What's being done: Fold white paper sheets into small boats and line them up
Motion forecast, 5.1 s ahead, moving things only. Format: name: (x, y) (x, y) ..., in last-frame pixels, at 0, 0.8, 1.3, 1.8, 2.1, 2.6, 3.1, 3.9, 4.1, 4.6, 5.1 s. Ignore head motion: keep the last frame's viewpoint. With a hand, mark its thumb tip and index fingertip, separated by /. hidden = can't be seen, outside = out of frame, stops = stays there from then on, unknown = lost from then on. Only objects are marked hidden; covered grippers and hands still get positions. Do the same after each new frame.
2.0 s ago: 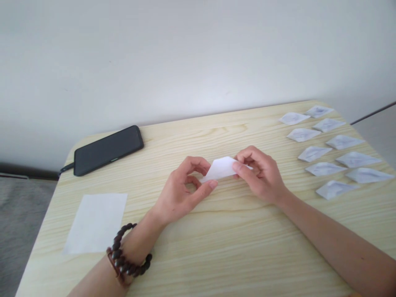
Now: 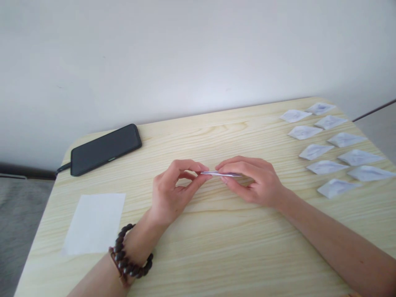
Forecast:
folded white paper: (221, 174) (225, 173) (224, 176) (225, 178) (225, 179) (228, 177) (229, 173) (229, 172) (228, 171) (220, 163) (216, 158)
left hand: (209, 178)/(201, 171) (210, 176)/(210, 172) (212, 182)/(214, 184) (214, 188)/(218, 188) (213, 188)/(217, 188) (207, 185)/(211, 186) (211, 180)/(213, 183) (209, 178)/(211, 176) (209, 179)/(210, 182) (206, 174)/(207, 180) (203, 169)/(203, 178)
right hand: (226, 180)/(220, 177) (230, 176)/(225, 175) (229, 178)/(227, 176) (230, 179)/(228, 179) (230, 180)/(227, 180) (228, 180)/(226, 179) (229, 177)/(228, 174) (226, 175)/(226, 172) (224, 176)/(224, 170) (228, 168)/(226, 154) (229, 162)/(231, 161)

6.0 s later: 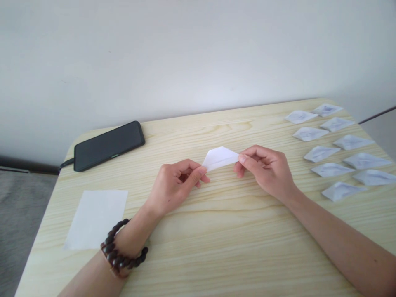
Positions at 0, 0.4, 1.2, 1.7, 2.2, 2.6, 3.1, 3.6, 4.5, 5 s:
folded white paper: (219, 158) (218, 161) (208, 173) (210, 174) (214, 176) (212, 179) (214, 183) (216, 184) (214, 182) (215, 181)
left hand: (208, 170)/(207, 179) (210, 190)/(203, 149) (217, 183)/(217, 162) (219, 182)/(213, 171) (212, 181)/(215, 168) (202, 176)/(208, 169) (208, 176)/(213, 170) stops
right hand: (237, 158)/(237, 165) (237, 157)/(237, 170) (222, 187)/(228, 181) (227, 180)/(226, 181) (227, 176)/(231, 186) (224, 179)/(228, 189) (221, 178)/(222, 183) (225, 178)/(217, 176) (226, 177)/(221, 180) (224, 177)/(222, 176)

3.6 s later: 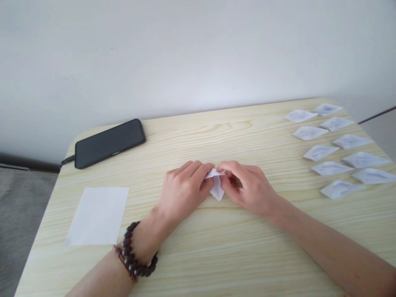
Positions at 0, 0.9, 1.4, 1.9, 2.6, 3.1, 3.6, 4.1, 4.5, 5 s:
folded white paper: (216, 181) (215, 179) (216, 178) (214, 171) (212, 169) (213, 169) (221, 173) (218, 181) stops
left hand: (207, 173)/(214, 169) (209, 177)/(214, 165) (207, 175)/(213, 168) (209, 165)/(215, 158) (206, 168)/(212, 156) (214, 166)/(214, 159) (215, 167)/(215, 157) (220, 169)/(219, 167) (218, 169)/(219, 171) (218, 169)/(220, 171)
right hand: (225, 176)/(218, 173) (226, 174)/(222, 178) (224, 175)/(223, 174) (227, 172)/(221, 169) (232, 174)/(218, 172) (227, 173)/(220, 164) (232, 169)/(228, 166) (228, 173)/(224, 176) (231, 176)/(225, 176) (229, 178)/(224, 175)

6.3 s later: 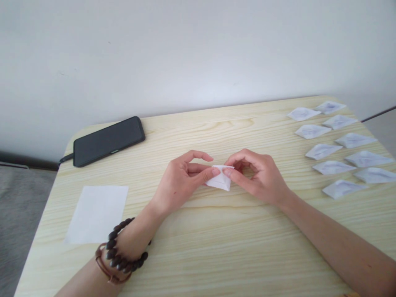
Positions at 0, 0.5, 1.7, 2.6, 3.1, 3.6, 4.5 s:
folded white paper: (221, 177) (221, 175) (219, 181) (218, 180) (217, 180) (220, 183) (221, 186)
left hand: (223, 171)/(213, 162) (220, 172)/(219, 162) (218, 171)/(219, 170) (223, 176)/(222, 172) (220, 174)/(219, 173) (220, 180)/(221, 175) (221, 185)/(221, 179)
right hand: (225, 172)/(227, 171) (229, 172)/(227, 169) (230, 172)/(222, 171) (228, 174)/(228, 176) (227, 176)/(226, 178) (234, 183)/(225, 177) (231, 179)/(231, 185)

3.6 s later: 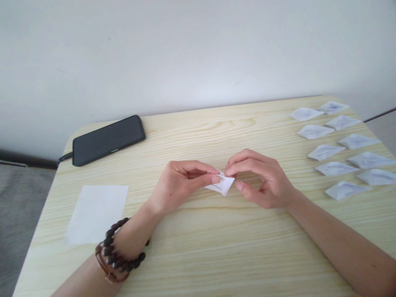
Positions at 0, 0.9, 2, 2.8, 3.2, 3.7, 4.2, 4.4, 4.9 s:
folded white paper: (222, 183) (223, 187) (220, 184) (220, 170) (219, 172) (219, 171) (222, 167) stops
left hand: (222, 180)/(222, 175) (222, 185)/(222, 179) (222, 181)/(222, 176) (218, 174)/(210, 165) (217, 172)/(214, 165) (218, 171)/(213, 165) (217, 176)/(217, 163) (216, 169)/(216, 165) (215, 169)/(213, 164)
right hand: (236, 184)/(227, 178) (233, 179)/(233, 185) (230, 179)/(231, 180) (233, 170)/(235, 172) (231, 172)/(233, 176) (230, 171)/(231, 172) (234, 164)/(238, 167) (234, 167)/(238, 169) (233, 168)/(238, 170)

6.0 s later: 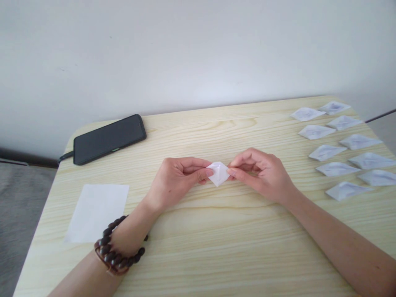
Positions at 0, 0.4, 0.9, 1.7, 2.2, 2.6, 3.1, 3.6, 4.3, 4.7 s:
folded white paper: (218, 173) (216, 182) (218, 176) (218, 173) (217, 173) (220, 173) (219, 171) (217, 169) (219, 172) (219, 172)
left hand: (217, 172)/(217, 168) (220, 173)/(218, 172) (214, 177)/(216, 173) (214, 180)/(215, 169) (220, 186)/(219, 173) (221, 187)/(219, 171) (217, 184)/(218, 176) (211, 175)/(214, 173) (211, 169)/(212, 169) (212, 167)/(208, 172)
right hand: (229, 173)/(233, 170) (225, 179)/(231, 177) (226, 173)/(225, 176) (232, 170)/(225, 171) (229, 177)/(224, 174) (228, 179)/(222, 168) (228, 176)/(220, 175) (229, 173)/(223, 172) (223, 165)/(226, 169) (222, 166)/(228, 169)

